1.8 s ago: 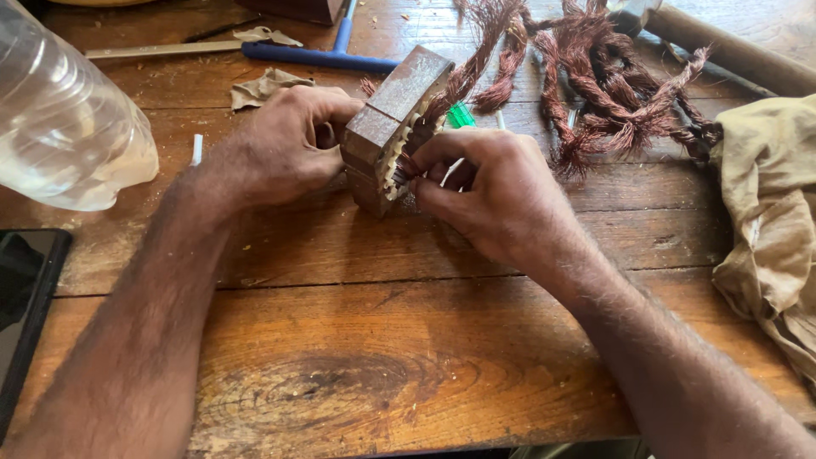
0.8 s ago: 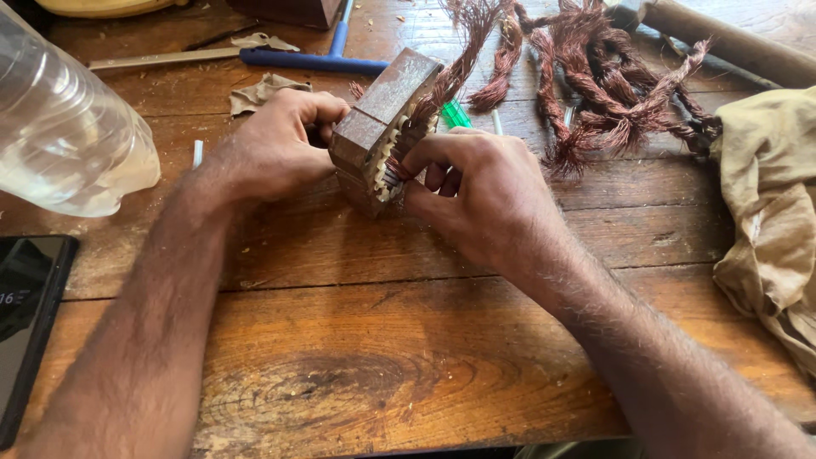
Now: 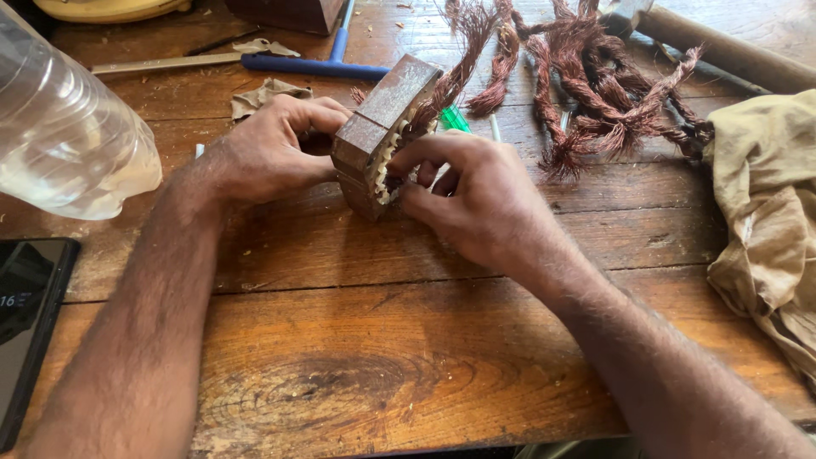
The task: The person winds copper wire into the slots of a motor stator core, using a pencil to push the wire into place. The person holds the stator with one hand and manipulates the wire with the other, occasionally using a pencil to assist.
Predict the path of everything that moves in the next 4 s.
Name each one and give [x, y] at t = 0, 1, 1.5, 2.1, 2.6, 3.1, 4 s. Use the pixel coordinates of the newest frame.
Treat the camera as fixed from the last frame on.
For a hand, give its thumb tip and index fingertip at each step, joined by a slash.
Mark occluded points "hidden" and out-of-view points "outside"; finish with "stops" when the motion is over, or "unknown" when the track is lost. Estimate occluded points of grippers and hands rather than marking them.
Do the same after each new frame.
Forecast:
left hand: [361, 180]/[378, 149] [359, 172]/[375, 156] [362, 164]/[367, 147] [362, 162]/[358, 142] [361, 161]/[358, 150] [360, 160]/[359, 146] [362, 171]/[375, 148]
right hand: [405, 197]/[400, 175] [416, 197]/[419, 183] [416, 180]/[419, 177] [417, 205]/[409, 179] [421, 190]/[425, 191] [409, 186]/[414, 179] [414, 190]/[414, 181]

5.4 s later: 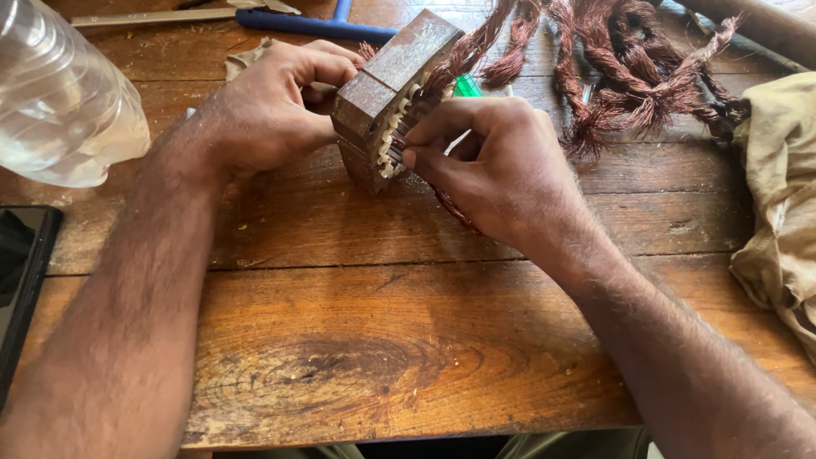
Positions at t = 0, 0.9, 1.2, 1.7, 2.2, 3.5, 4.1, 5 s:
left hand: [373, 133]/[381, 99] [351, 135]/[382, 85] [370, 135]/[389, 88] [373, 136]/[393, 105] [382, 122]/[393, 91] [358, 146]/[386, 106] [367, 155]/[382, 106] [362, 138]/[377, 105]
right hand: [409, 153]/[413, 148] [412, 162]/[407, 124] [410, 143]/[415, 138] [413, 131]/[417, 130] [415, 157]/[418, 142] [414, 168]/[413, 148] [421, 172]/[415, 151] [426, 176]/[428, 173]

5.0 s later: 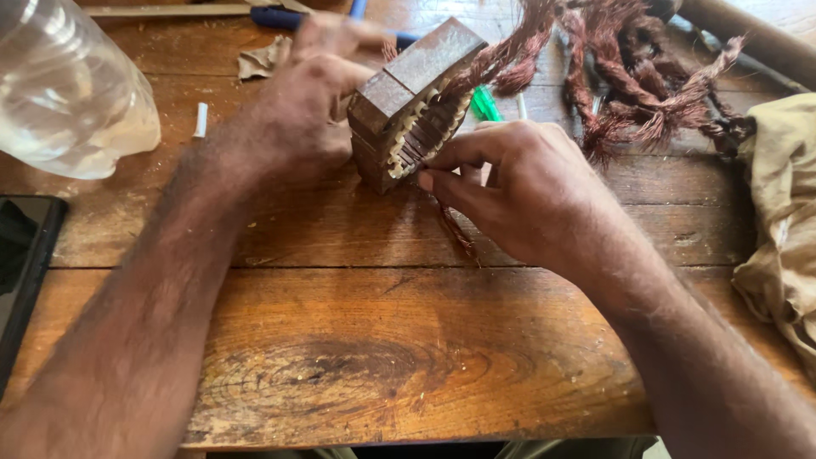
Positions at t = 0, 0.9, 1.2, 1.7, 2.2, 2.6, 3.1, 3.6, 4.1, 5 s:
metal motor stator core with copper windings: [413, 103] [411, 102] [411, 100] [412, 103] [411, 103] [408, 100] [375, 111] [401, 105] [411, 96] [385, 112]
left hand: [371, 141]/[388, 109] [359, 130]/[393, 99] [377, 125]/[403, 92] [360, 114]/[401, 89] [383, 139]/[395, 120] [348, 141]/[394, 109] [352, 151]/[356, 133] [351, 168]/[357, 152] [386, 205]/[359, 161] [377, 213]/[371, 150]
right hand: [437, 181]/[438, 179] [432, 181]/[425, 146] [431, 156]/[437, 141] [424, 161]/[420, 147] [425, 158]/[419, 147] [424, 181]/[422, 153] [420, 185]/[423, 157] [427, 192]/[424, 146] [441, 176]/[433, 156] [432, 172]/[432, 148]

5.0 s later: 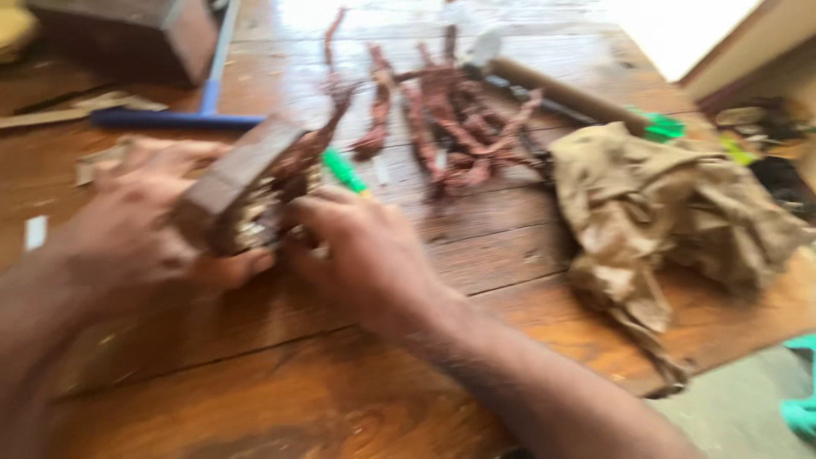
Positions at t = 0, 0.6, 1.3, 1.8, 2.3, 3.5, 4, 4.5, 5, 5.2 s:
metal motor stator core with copper windings: [249, 189] [244, 190] [260, 183] [268, 180] [271, 174] stops
green-handled screwdriver with yellow shaft: [344, 172] [344, 172] [344, 172] [414, 92] [536, 81] [436, 256] [421, 260] [424, 244] [447, 244] [428, 258]
left hand: [257, 288]/[244, 226] [255, 284]/[230, 194] [272, 291]/[252, 211] [269, 282]/[247, 185] [298, 259]/[268, 162] [299, 259]/[279, 166] [299, 255]/[269, 161] [297, 260]/[261, 156] stops
right hand: [293, 242]/[289, 220] [365, 195]/[361, 192] [387, 232]/[399, 220] [428, 121]/[442, 132] [484, 99]/[485, 96] [317, 235]/[298, 220] [302, 225]/[284, 207] [307, 216]/[291, 220] [324, 210]/[310, 224] [304, 212]/[286, 216]

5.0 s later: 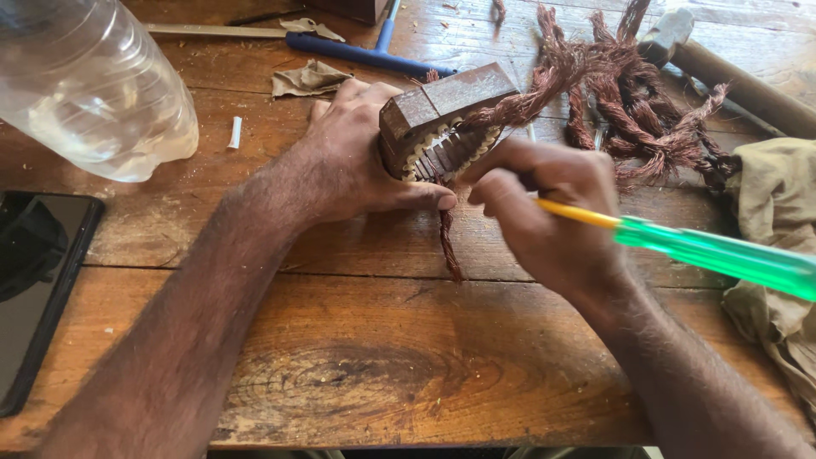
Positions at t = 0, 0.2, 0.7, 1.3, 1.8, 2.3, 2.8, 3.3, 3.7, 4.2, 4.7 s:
green-handled screwdriver with yellow shaft: [629, 229] [600, 240] [583, 241] [597, 235] [587, 248] [609, 244] [588, 230] [575, 243] [620, 223] [586, 239] [595, 236]
right hand: [494, 169]/[473, 180] [476, 167]/[456, 167] [467, 174]/[457, 163] [472, 175]/[453, 164] [468, 189]/[454, 178] [474, 181]/[457, 170] [473, 169]/[459, 159] [463, 181]/[455, 171] [485, 175]/[465, 175] [470, 180]/[454, 168] [479, 180]/[465, 182]

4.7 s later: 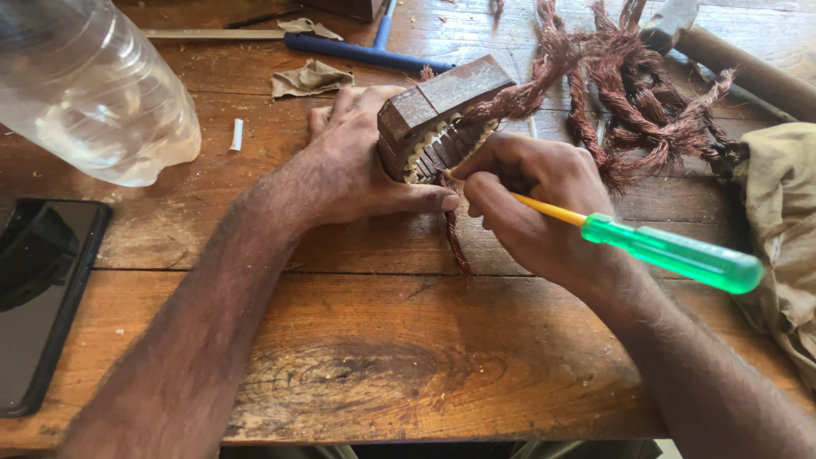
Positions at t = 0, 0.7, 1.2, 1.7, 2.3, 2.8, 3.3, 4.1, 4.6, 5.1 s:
green-handled screwdriver with yellow shaft: [597, 228] [603, 224] [607, 227] [597, 225] [565, 255] [594, 278] [570, 276] [575, 280] [814, 204] [563, 118]
left hand: [446, 219]/[421, 96] [440, 182]/[430, 129] [443, 181]/[423, 138] [441, 196]/[423, 139] [444, 201]/[421, 117] [446, 203]/[417, 113] [440, 203]/[399, 117] [441, 202]/[423, 125] [353, 64]/[347, 49] [239, 136]/[229, 118]
right hand: [478, 175]/[465, 178] [485, 164]/[470, 161] [492, 162]/[480, 153] [484, 163]/[466, 155] [472, 189]/[462, 179] [491, 187]/[471, 173] [470, 191]/[463, 172] [478, 204]/[469, 190] [708, 92]/[701, 76] [559, 155]/[605, 83]

